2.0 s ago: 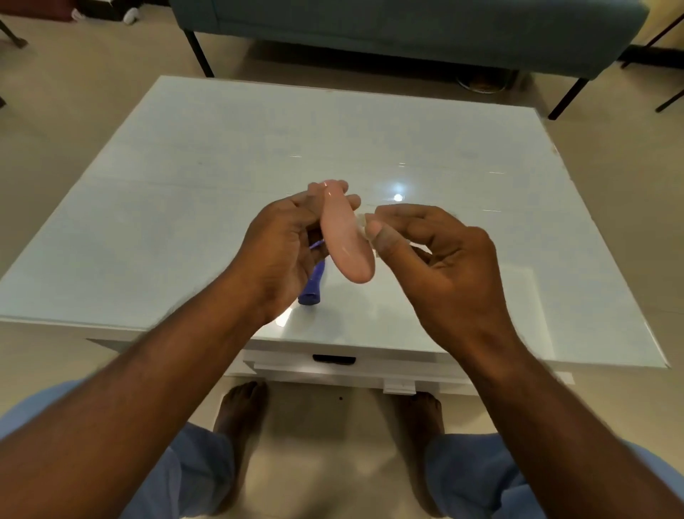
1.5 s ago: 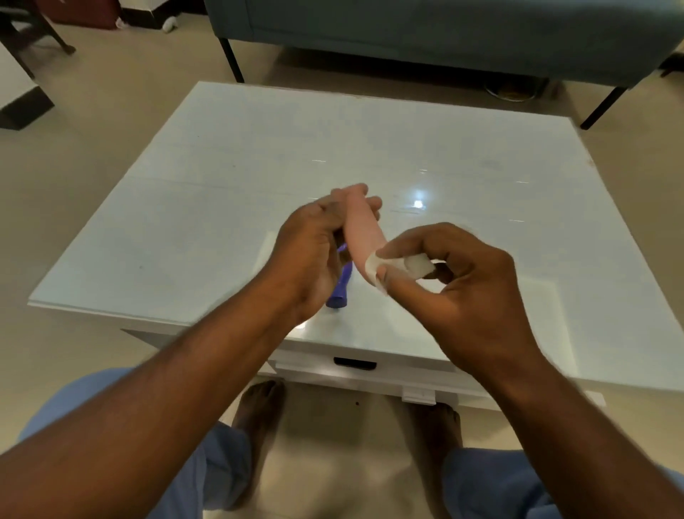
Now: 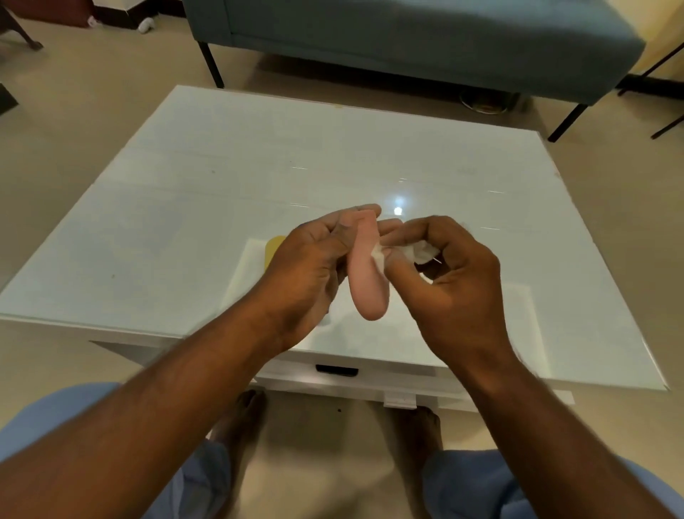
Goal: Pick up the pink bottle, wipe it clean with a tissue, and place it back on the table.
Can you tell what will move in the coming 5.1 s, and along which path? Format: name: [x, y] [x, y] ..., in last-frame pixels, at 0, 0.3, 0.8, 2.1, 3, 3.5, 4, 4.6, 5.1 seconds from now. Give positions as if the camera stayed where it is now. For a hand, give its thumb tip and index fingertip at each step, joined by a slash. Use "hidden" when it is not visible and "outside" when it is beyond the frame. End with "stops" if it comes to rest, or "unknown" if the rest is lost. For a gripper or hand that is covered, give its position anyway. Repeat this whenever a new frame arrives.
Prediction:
pink bottle: [367, 268] [374, 283] [368, 275] [337, 242] [356, 275] [344, 248] [364, 287] [339, 242] [329, 221]
white tissue: [404, 254] [410, 254] [406, 243] [382, 287] [380, 272] [384, 287] [393, 265] [382, 272] [394, 266]
left hand: [348, 221]/[375, 213] [358, 235]/[385, 228] [370, 233]/[387, 223] [322, 192]/[340, 192] [354, 216]/[369, 222] [339, 201]/[336, 201] [355, 213]/[369, 219] [320, 193]/[341, 190] [287, 182]/[311, 179]
right hand: [387, 255]/[387, 243] [389, 256]/[392, 246] [391, 240]/[400, 227] [355, 286]/[365, 278] [362, 277]/[365, 271] [359, 288]/[368, 280] [370, 262]/[377, 257] [364, 269]/[370, 260] [372, 261]/[379, 253]

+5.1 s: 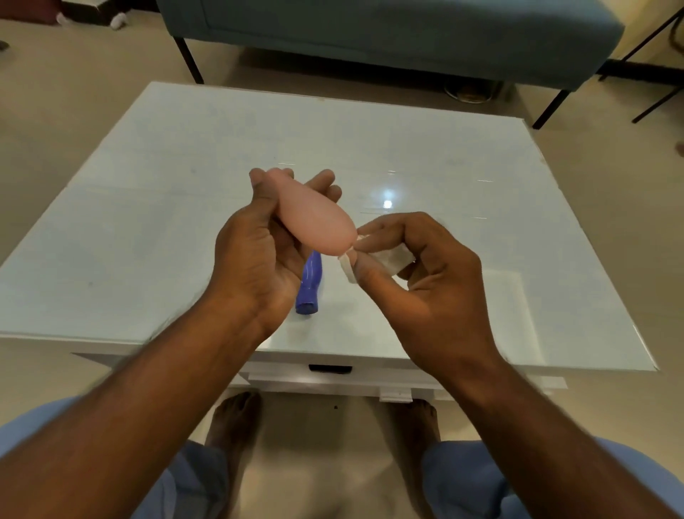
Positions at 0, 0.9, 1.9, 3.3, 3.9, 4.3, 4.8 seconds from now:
pink bottle: [312, 216] [377, 216] [357, 224] [355, 228] [366, 226] [357, 233] [366, 238]
white tissue: [381, 260] [408, 224] [378, 242] [382, 237] [403, 217] [384, 249] [402, 231]
left hand: [266, 177]/[291, 173] [356, 234]/[371, 257] [335, 223]/[347, 274] [333, 218]/[342, 267] [351, 220]/[372, 265] [349, 231]/[359, 277] [352, 229]/[362, 277]
right hand: [357, 257]/[365, 247] [397, 223]/[402, 210] [376, 237]/[379, 229] [382, 242]/[378, 216] [402, 215]/[402, 201] [383, 250]/[377, 235] [406, 227]/[399, 213]

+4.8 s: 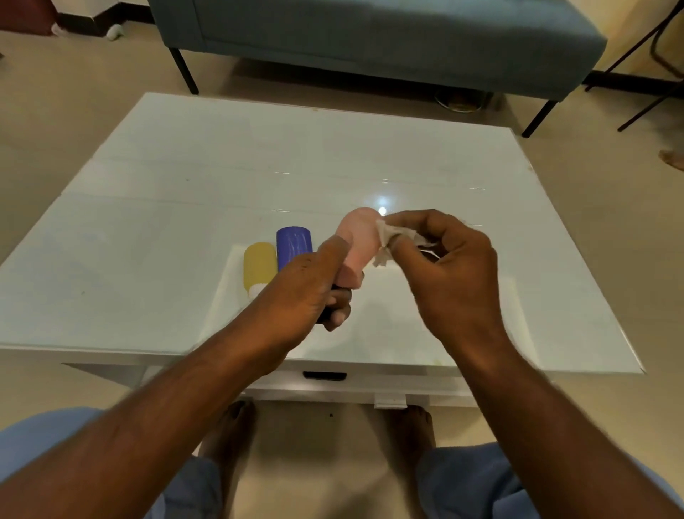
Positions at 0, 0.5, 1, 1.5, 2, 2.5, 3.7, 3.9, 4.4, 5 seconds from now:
pink bottle: [358, 244] [345, 237] [361, 244] [364, 267] [350, 253] [341, 249] [357, 241] [351, 237] [355, 251] [350, 263]
white tissue: [393, 238] [370, 257] [401, 234] [402, 233] [385, 249] [371, 254] [396, 243] [372, 254] [379, 241] [373, 244]
left hand: [345, 235]/[355, 283] [336, 230]/[351, 272] [350, 234]/[361, 280] [370, 273]/[342, 284] [355, 242]/[333, 237] [365, 257]/[353, 226] [361, 253]/[334, 239] [361, 253]/[336, 240] [368, 242]/[349, 211] [382, 267]/[363, 233]
right hand: [397, 233]/[390, 220] [376, 253]/[366, 240] [403, 232]/[396, 215] [407, 227]/[401, 209] [389, 245]/[379, 229] [374, 249]/[369, 238] [399, 236]/[392, 221] [379, 252]/[371, 234] [383, 235]/[375, 222] [380, 241]/[372, 222]

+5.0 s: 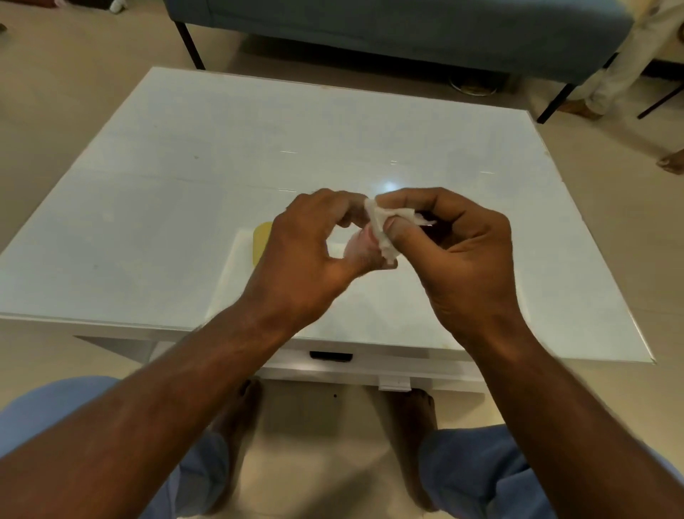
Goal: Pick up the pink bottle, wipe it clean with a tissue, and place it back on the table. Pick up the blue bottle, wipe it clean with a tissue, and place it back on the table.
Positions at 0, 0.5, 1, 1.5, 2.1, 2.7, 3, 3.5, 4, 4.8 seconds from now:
pink bottle: [363, 242] [388, 232] [364, 227] [367, 224] [359, 239] [363, 231] stops
white tissue: [387, 224] [405, 224] [389, 224] [431, 221] [414, 232] [414, 225] [417, 226] [449, 198] [374, 230] [385, 224]
blue bottle: [303, 225] [303, 225] [303, 225] [303, 225] [303, 225] [305, 229] [320, 233] [382, 158] [362, 277] [358, 284]
left hand: [396, 248]/[377, 212] [398, 246]/[377, 216] [355, 198]/[354, 182] [358, 229]/[344, 215] [383, 279]/[361, 257] [331, 273]/[289, 259] [322, 278]/[300, 257] [329, 189]/[320, 178] [348, 199]/[354, 203] [351, 210]/[367, 218]
right hand: [394, 221]/[387, 200] [400, 223]/[399, 211] [394, 218]/[388, 206] [437, 223]/[430, 212] [420, 227]/[414, 216] [421, 222]/[413, 209] [423, 223]/[416, 211] [451, 193]/[452, 178] [377, 233]/[376, 212] [384, 229]/[389, 207]

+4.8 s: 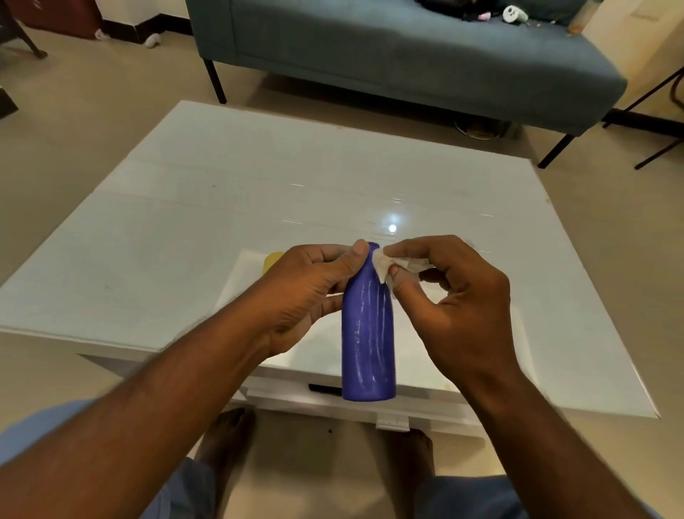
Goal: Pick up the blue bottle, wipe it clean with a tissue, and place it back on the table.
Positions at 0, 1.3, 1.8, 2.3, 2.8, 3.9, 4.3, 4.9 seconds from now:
white tissue: [393, 265] [374, 282] [361, 299] [385, 285] [379, 304] [352, 298] [349, 299] [387, 274]
blue bottle: [368, 326] [358, 324] [356, 301] [375, 314] [362, 279] [347, 284] [335, 266] [364, 285]
left hand: [362, 251]/[376, 258] [353, 246]/[372, 251] [332, 234]/[350, 230] [366, 251]/[363, 238] [354, 236]/[353, 215] [336, 221]/[356, 216] [307, 210]/[325, 206] [350, 231]/[355, 218]
right hand: [392, 270]/[398, 250] [374, 283]/[373, 266] [363, 299]/[361, 282] [383, 274]/[384, 261] [372, 293]/[379, 284] [362, 303]/[356, 285] [359, 303]/[352, 282] [394, 262]/[395, 251]

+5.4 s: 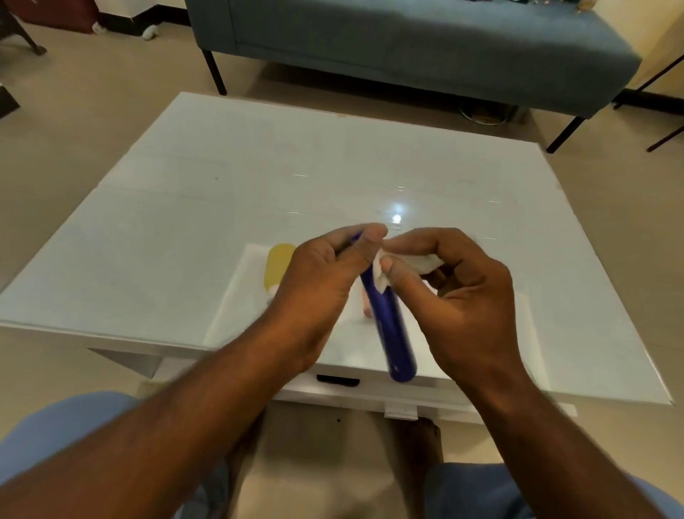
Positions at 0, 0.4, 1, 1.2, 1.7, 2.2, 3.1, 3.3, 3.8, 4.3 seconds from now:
white tissue: [391, 266] [400, 275] [401, 271] [404, 287] [406, 247] [397, 278] [398, 293] [394, 277] [384, 345] [416, 275]
blue bottle: [388, 315] [373, 292] [367, 269] [355, 228] [389, 285] [370, 309] [372, 308] [389, 343] [348, 320] [368, 278]
left hand: [375, 233]/[383, 226] [362, 222]/[374, 214] [331, 201]/[349, 198] [295, 188]/[319, 189] [355, 221]/[371, 252] [356, 216]/[372, 236] [355, 212]/[375, 249] [379, 234]/[373, 284] [343, 227]/[338, 258] [327, 211]/[333, 246]
right hand: [392, 262]/[397, 245] [396, 269]/[392, 261] [388, 264]/[395, 251] [398, 256]/[399, 249] [412, 255]/[406, 234] [384, 273]/[389, 258] [385, 280]/[383, 267] [384, 268]/[386, 258] [375, 337]/[379, 322] [412, 262]/[408, 258]

